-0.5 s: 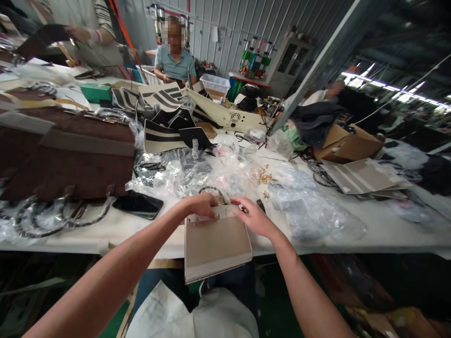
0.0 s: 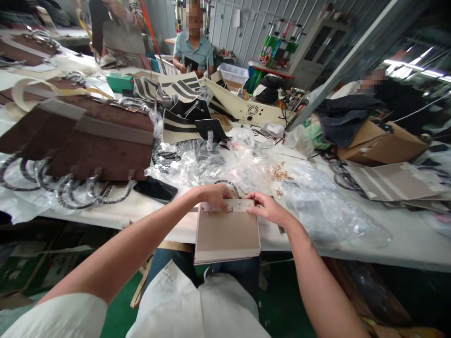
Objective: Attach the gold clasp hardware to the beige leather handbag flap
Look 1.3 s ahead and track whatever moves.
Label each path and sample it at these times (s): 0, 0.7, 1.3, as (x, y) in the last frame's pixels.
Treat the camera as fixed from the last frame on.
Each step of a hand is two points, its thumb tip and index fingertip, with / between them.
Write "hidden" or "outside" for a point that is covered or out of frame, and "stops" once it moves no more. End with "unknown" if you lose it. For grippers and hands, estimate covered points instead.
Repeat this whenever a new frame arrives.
left hand: (227, 211)/(228, 210) (207, 183)/(204, 178) (205, 204)/(196, 210)

